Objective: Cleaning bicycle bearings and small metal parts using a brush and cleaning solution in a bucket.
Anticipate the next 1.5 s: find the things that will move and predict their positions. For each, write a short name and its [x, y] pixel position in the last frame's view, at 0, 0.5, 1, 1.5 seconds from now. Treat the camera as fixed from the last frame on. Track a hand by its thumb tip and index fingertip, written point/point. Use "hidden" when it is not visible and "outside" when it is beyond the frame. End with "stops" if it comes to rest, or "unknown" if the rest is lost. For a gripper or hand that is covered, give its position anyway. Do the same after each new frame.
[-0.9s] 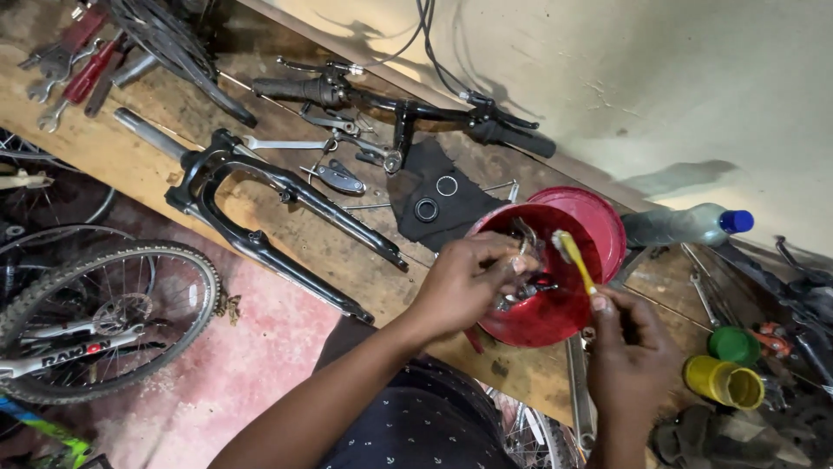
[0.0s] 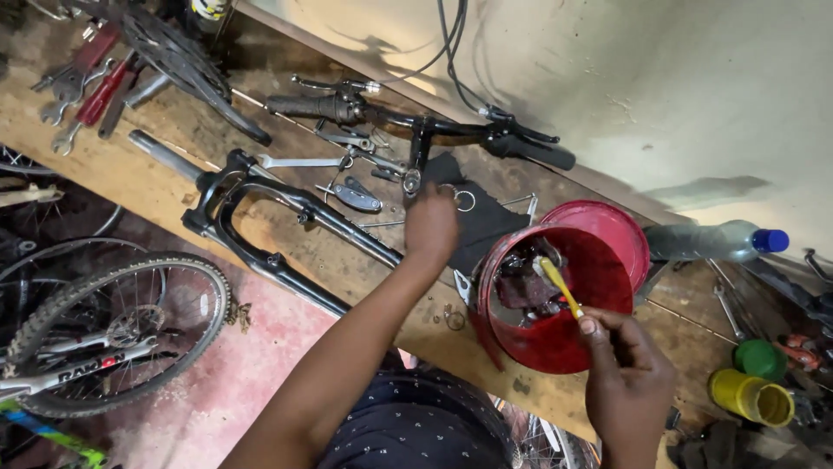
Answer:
yellow toothbrush: [560, 287] [557, 285] [578, 297] [573, 311]
metal ball bearing ring: [446, 193] [422, 202] [433, 206] [432, 208]
left hand: [446, 207]/[444, 202] [431, 215]/[422, 209] [444, 222]/[440, 218] [450, 317]/[448, 316]
right hand: [588, 323]/[583, 315] [585, 319]/[582, 311] [596, 339]/[594, 321] [587, 342]/[582, 326]

